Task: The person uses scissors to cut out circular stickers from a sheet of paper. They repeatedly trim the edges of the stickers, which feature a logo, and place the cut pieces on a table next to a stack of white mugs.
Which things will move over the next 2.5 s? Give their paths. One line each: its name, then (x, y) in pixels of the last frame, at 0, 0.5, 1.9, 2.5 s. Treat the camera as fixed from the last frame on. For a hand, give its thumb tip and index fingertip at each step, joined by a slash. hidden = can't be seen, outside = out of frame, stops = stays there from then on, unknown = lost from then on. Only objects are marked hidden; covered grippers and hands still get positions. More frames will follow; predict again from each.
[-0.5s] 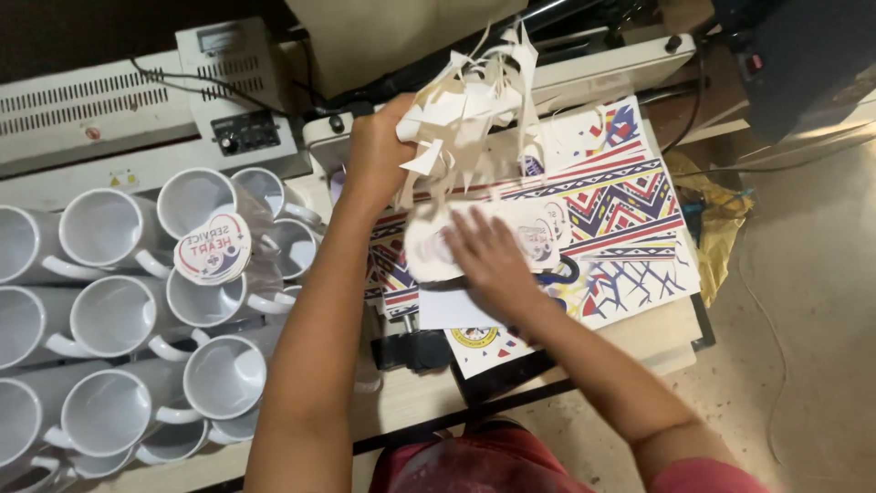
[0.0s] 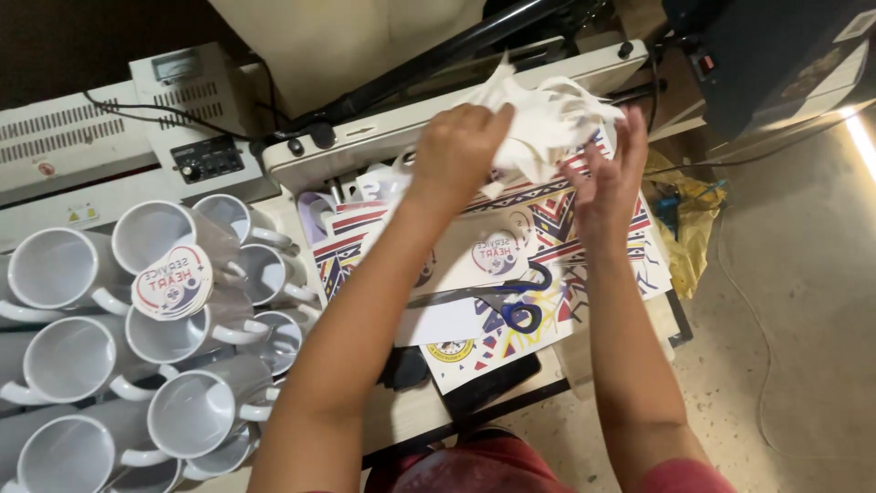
bunch of white paper trimmings: (541, 126) (551, 146) (510, 145) (510, 145)
left hand: (490, 135)/(506, 110) (515, 172)/(546, 138) (382, 259)/(369, 238) (404, 281)/(371, 235)
right hand: (611, 162)/(637, 115) (613, 154)/(629, 135) (416, 293)/(413, 255) (471, 193)/(462, 180)

